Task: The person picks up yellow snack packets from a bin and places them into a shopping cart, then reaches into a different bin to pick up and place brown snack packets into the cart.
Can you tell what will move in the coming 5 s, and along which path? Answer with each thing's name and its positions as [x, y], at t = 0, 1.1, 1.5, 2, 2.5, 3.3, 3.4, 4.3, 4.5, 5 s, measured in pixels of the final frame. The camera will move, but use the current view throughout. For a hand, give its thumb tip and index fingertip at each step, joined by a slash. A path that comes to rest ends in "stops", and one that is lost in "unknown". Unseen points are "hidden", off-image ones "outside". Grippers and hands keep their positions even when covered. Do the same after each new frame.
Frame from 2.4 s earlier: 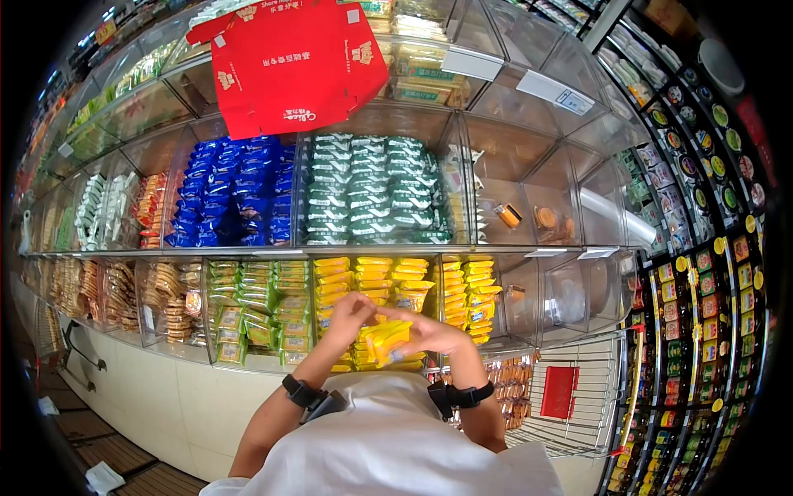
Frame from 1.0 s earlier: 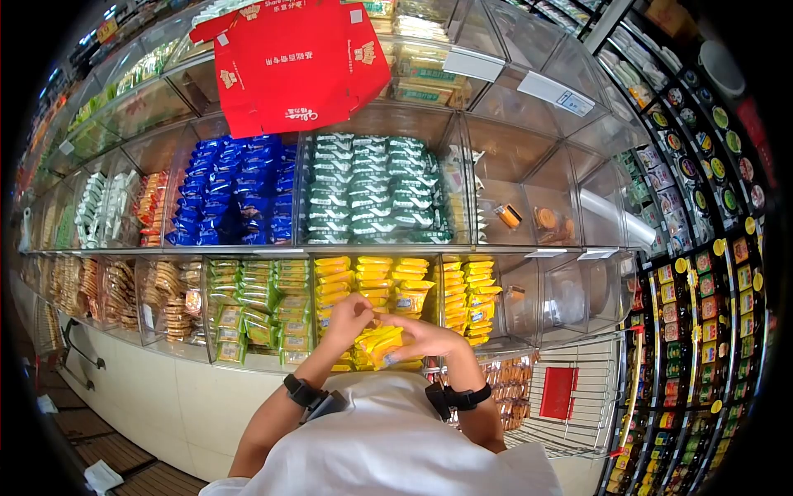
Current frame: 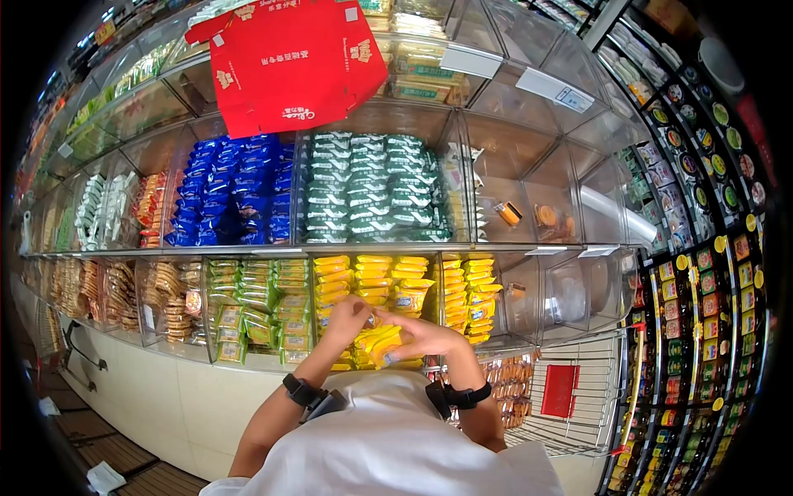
bunch of yellow snack packets: [380, 343] [379, 344] [378, 345] [378, 344] [377, 345] [377, 344] [377, 344] [392, 300] [391, 301] [384, 311]
left hand: [367, 308]/[366, 309] [367, 311]/[368, 315] [367, 313]/[367, 317] [368, 311]/[368, 315] [369, 312]/[368, 314] [366, 312]/[369, 316] [369, 312]/[368, 313] [370, 302]/[372, 292] [370, 304]/[372, 292] [378, 330]/[380, 300]
right hand: [392, 355]/[377, 330] [390, 358]/[375, 325] [391, 358]/[373, 326] [389, 358]/[375, 328] [390, 357]/[374, 326] [390, 357]/[375, 328] [390, 356]/[375, 327] [399, 310]/[391, 297] [397, 310]/[389, 298] [399, 316]/[426, 274]

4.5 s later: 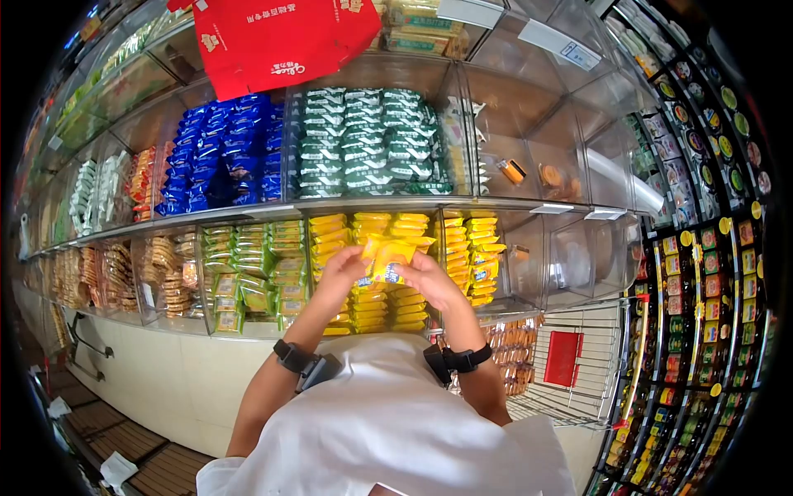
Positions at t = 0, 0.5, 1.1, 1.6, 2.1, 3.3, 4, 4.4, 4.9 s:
bunch of yellow snack packets: [389, 258] [382, 270] [489, 287] [485, 277] stops
left hand: [367, 262]/[370, 250] [376, 291]/[378, 258] [337, 274]/[336, 264] [327, 275]/[329, 268] [322, 279]/[323, 273] [312, 295]/[311, 289] [304, 304]/[307, 301] [299, 324]/[302, 319] [290, 333]/[293, 331]
right hand: [395, 268]/[387, 255] [399, 274]/[426, 230] [502, 289]/[498, 279] [485, 283]/[485, 260] [480, 289]/[482, 256] [472, 287]/[489, 280] [480, 284]/[483, 283] [479, 284]/[480, 281] [485, 281]/[497, 286]

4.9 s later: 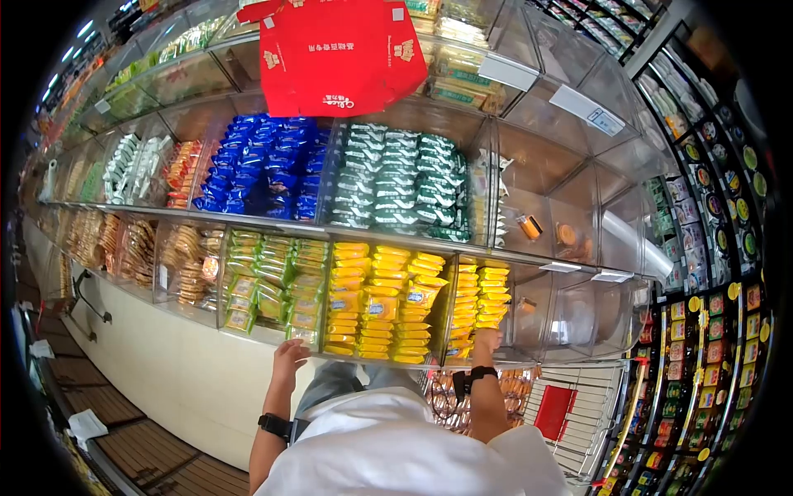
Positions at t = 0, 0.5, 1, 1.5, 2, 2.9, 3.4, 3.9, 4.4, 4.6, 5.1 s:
left hand: [297, 343]/[301, 342] [306, 327]/[311, 324] [325, 309]/[329, 307] [312, 315]/[315, 309] [302, 323]/[307, 321] [300, 327]/[304, 326] [297, 328]/[299, 328] [296, 331]/[299, 330] [316, 320]/[317, 322] [322, 316]/[325, 315] [325, 313]/[328, 312]
right hand: [488, 328]/[500, 334] [480, 332]/[482, 338] [461, 312]/[477, 302] [428, 300]/[429, 288] [426, 301]/[431, 285] [418, 300]/[419, 285] [382, 316]/[384, 298] [386, 312]/[386, 297] [413, 323]/[415, 313] [438, 344]/[440, 336] [454, 401]/[460, 397]

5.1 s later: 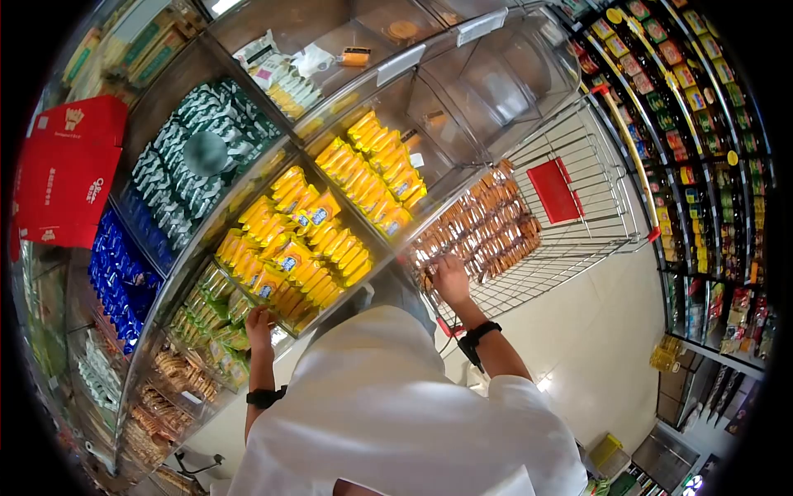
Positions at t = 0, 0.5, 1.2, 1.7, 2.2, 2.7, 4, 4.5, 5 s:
left hand: [264, 310]/[266, 305] [265, 298]/[268, 292] [260, 309]/[264, 301] [256, 309]/[261, 302] [265, 303]/[268, 296] [283, 302]/[284, 296] [269, 309]/[272, 302] [254, 311]/[255, 306] [257, 313]/[252, 310]
right hand: [436, 271]/[437, 263] [461, 239]/[462, 235] [424, 187]/[421, 180] [412, 179]/[409, 175] [428, 210]/[427, 205] [441, 206]/[436, 199] [437, 145]/[433, 141] outside [313, 11]/[311, 8]

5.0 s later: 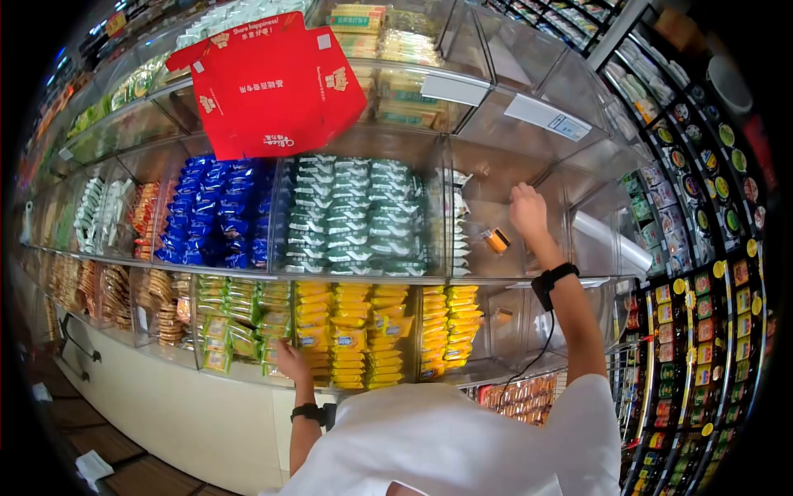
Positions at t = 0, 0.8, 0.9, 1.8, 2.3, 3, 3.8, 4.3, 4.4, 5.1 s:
orange-brown snack packet: [497, 241] [497, 241] [497, 244] [529, 260] [447, 358] [459, 372] [486, 354] [505, 337] [505, 331] [496, 341]
left hand: [286, 346]/[285, 340] [289, 348]/[285, 340] [289, 347]/[286, 341] [296, 338]/[295, 329] [430, 360]/[431, 348] [428, 370]/[430, 366] [427, 364]/[425, 362] [420, 355]/[417, 353] [416, 353]/[413, 351] [406, 366]/[402, 365]
right hand: [515, 203]/[515, 199] [494, 232]/[496, 226] [489, 247]/[492, 236] [529, 268]/[544, 247] [464, 353]/[445, 345] [478, 362]/[452, 361] [505, 348]/[489, 340] [507, 338]/[505, 330] [500, 337]/[504, 330] [470, 328]/[467, 318]

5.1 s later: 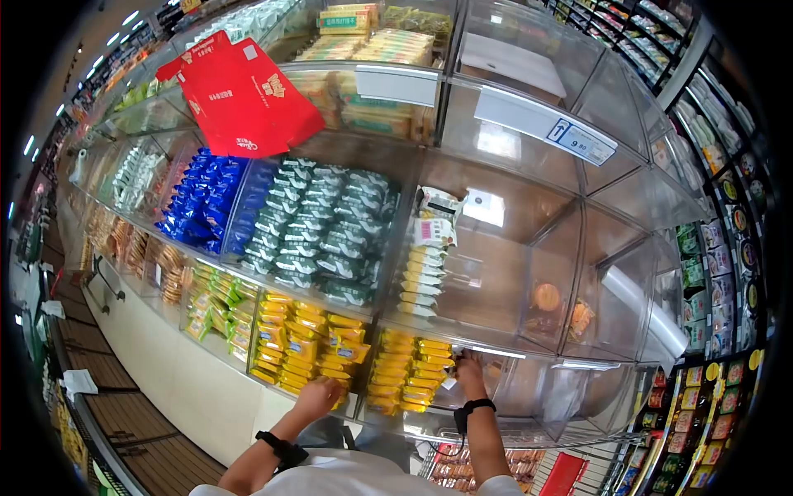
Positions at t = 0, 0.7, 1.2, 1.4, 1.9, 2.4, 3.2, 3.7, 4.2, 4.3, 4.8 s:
orange-brown snack packet: [455, 401] [432, 411] [393, 409] [403, 393] [382, 376] [375, 371] [365, 380] [364, 373] [366, 367] [367, 367] [370, 391]
orange-brown snack packet: [456, 367] [429, 403] [376, 372] [364, 366] [359, 365] [354, 356] [359, 364] [364, 362] [364, 362] [365, 360] [369, 387]
left hand: [340, 392]/[338, 390] [373, 400]/[374, 390] [358, 379]/[363, 365] [343, 379]/[349, 371] [339, 376]/[343, 371] [346, 373]/[344, 343] [337, 356]/[346, 345] [347, 378]/[356, 345] [358, 382]/[361, 347] [359, 381]/[361, 347] [368, 407]/[372, 374]
right hand: [453, 373]/[453, 361] [424, 417]/[429, 402] [394, 416]/[396, 390] [409, 394]/[407, 379] [383, 376]/[383, 362] [375, 370]/[382, 352] [364, 375]/[376, 362] [365, 372]/[382, 367] [369, 378]/[390, 356] [371, 379]/[392, 355] [372, 405]/[376, 375]

